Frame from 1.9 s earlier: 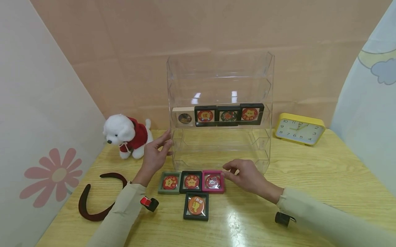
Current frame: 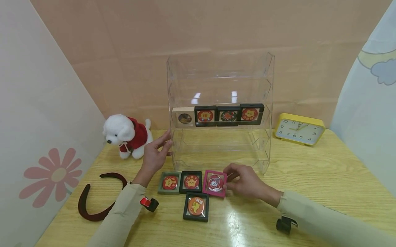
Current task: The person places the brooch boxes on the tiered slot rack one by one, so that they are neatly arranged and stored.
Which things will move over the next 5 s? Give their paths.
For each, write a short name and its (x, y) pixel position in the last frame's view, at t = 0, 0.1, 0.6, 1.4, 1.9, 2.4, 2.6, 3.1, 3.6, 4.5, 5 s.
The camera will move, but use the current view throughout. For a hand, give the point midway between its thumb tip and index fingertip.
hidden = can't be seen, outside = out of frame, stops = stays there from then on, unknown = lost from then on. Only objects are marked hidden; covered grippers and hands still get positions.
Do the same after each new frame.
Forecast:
pink brooch box: (215, 183) (215, 183) (213, 174) (208, 130) (199, 131) (198, 135) (196, 137) (195, 139) (192, 141) (189, 140) (188, 141)
right hand: (227, 184) (226, 182) (224, 168) (222, 124) (211, 125) (209, 129) (208, 131) (205, 133) (202, 135) (200, 137) (205, 137)

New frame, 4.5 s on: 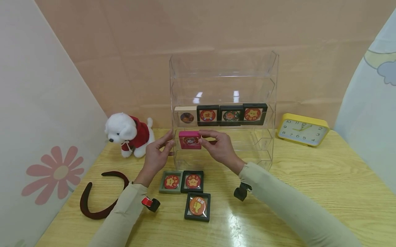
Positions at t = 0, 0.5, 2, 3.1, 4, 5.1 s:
black box with orange brooch: (197, 206) (197, 206) (197, 206) (198, 205) (215, 146) (215, 134)
right hand: (202, 137) (207, 137) (209, 204) (208, 201) (229, 141) (227, 129)

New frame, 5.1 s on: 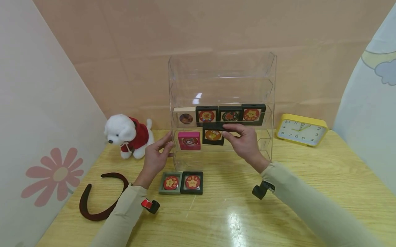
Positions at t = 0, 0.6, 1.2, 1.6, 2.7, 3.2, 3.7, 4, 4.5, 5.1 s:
right hand: (226, 130) (223, 133) (221, 135) (220, 135) (223, 136) (217, 146) (200, 173) (200, 179) (201, 183) (201, 190)

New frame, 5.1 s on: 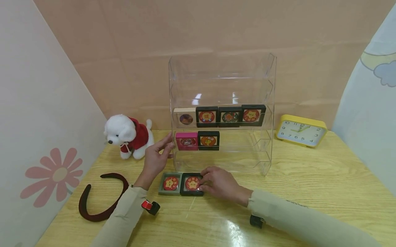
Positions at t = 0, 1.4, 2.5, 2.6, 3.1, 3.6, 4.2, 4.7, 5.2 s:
black box with red star brooch: (192, 184) (195, 188) (195, 188) (197, 184) (221, 143) (235, 128) (231, 135) (231, 140) (229, 140)
right hand: (201, 190) (205, 188) (205, 181) (208, 177) (236, 138) (251, 125) (245, 132) (244, 135) (243, 136)

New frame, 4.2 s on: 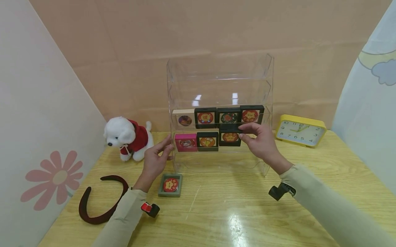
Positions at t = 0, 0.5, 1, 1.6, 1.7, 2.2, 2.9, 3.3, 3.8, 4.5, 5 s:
green box with red brooch: (170, 185) (170, 185) (170, 185) (170, 185) (170, 185) (170, 185) (170, 185) (171, 185) (178, 188) (181, 192) (181, 192)
right hand: (244, 133) (243, 135) (242, 137) (243, 136) (242, 137) (240, 134) (184, 181) (180, 194) (186, 197) (190, 189) (188, 191)

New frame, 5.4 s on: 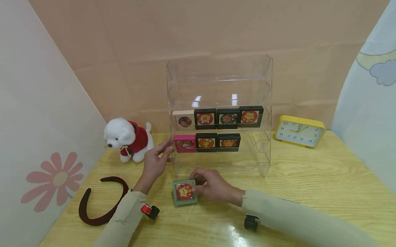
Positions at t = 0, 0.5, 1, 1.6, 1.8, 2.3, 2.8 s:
green box with red brooch: (185, 192) (203, 168) (236, 130) (255, 126) (255, 130) (253, 134) (252, 138)
right hand: (192, 187) (214, 162) (253, 126) (271, 121) (271, 124) (268, 130) (265, 134)

